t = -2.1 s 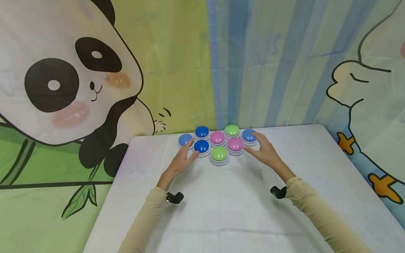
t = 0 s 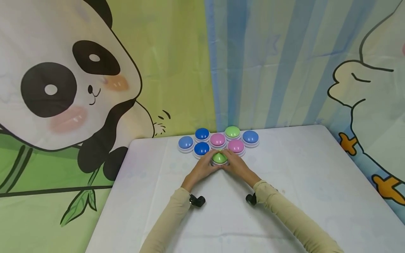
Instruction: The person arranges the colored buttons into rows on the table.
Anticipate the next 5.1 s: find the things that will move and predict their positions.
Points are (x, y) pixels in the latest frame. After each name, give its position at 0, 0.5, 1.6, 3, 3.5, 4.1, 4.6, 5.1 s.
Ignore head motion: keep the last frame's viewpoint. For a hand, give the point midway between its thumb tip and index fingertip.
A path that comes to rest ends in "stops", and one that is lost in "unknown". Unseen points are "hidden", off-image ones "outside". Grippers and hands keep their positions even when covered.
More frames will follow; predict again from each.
green button with white base: (220, 159) (219, 165) (191, 177) (172, 180) (172, 179) (174, 176) stops
left hand: (220, 159) (218, 165) (190, 179) (170, 182) (170, 182) (185, 153) (201, 148) (201, 151)
right hand: (218, 160) (218, 166) (189, 179) (171, 182) (171, 182) (195, 155) (200, 150) (201, 151)

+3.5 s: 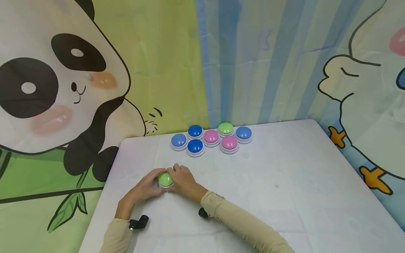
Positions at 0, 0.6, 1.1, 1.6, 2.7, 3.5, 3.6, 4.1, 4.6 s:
dark blue button with white base: (196, 147) (196, 147) (195, 147) (195, 148) (200, 169) (203, 175) stops
left hand: (163, 181) (178, 151) (194, 146) (195, 148) (197, 172) (202, 177) stops
right hand: (165, 182) (188, 153) (194, 148) (194, 148) (200, 172) (203, 178) stops

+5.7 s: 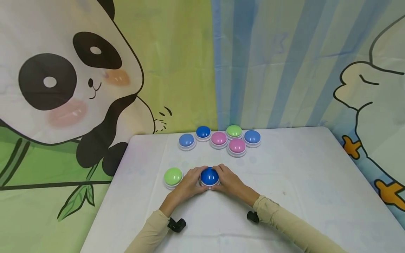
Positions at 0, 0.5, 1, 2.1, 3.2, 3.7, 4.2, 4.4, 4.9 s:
pink button with white base: (237, 147) (237, 147) (237, 147) (235, 150) (239, 171) (254, 172) (256, 177) stops
left hand: (207, 178) (204, 171) (216, 153) (231, 151) (234, 175) (250, 176) (251, 181) stops
right hand: (209, 180) (211, 177) (229, 151) (234, 151) (238, 175) (254, 176) (256, 180) stops

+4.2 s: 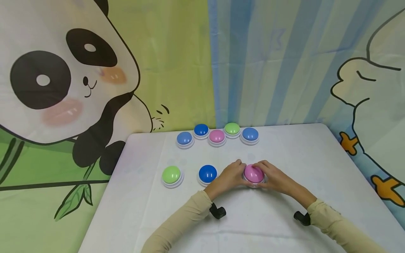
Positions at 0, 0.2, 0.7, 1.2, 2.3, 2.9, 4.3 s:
left hand: (250, 178) (250, 179) (250, 179) (250, 179) (250, 179) (250, 179) (215, 139)
right hand: (254, 177) (254, 177) (254, 177) (256, 177) (256, 177) (256, 177) (223, 141)

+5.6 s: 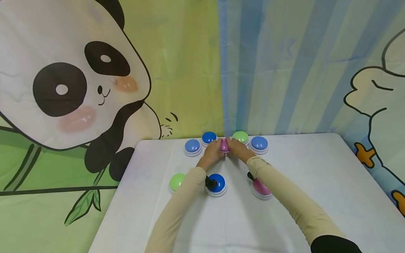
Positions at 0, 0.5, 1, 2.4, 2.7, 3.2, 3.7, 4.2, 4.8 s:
pink button with white base: (224, 145) (223, 148) (226, 158) (304, 175) (310, 177) (312, 183) (310, 186) stops
left hand: (222, 147) (221, 149) (222, 160) (303, 176) (309, 178) (310, 183) (307, 188) (304, 189) (303, 189)
right hand: (226, 146) (223, 149) (226, 161) (308, 178) (313, 180) (313, 186) (311, 189) stops

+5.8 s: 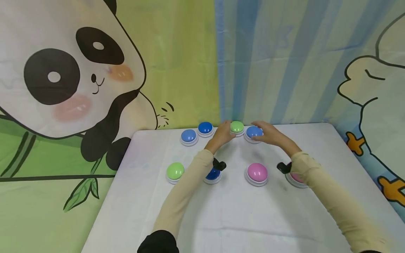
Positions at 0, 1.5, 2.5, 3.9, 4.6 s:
green button with white base: (237, 127) (235, 129) (230, 131) (192, 190) (167, 198)
left hand: (233, 128) (232, 133) (226, 135) (185, 196) (161, 204)
right hand: (252, 132) (236, 131) (232, 135) (192, 195) (168, 203)

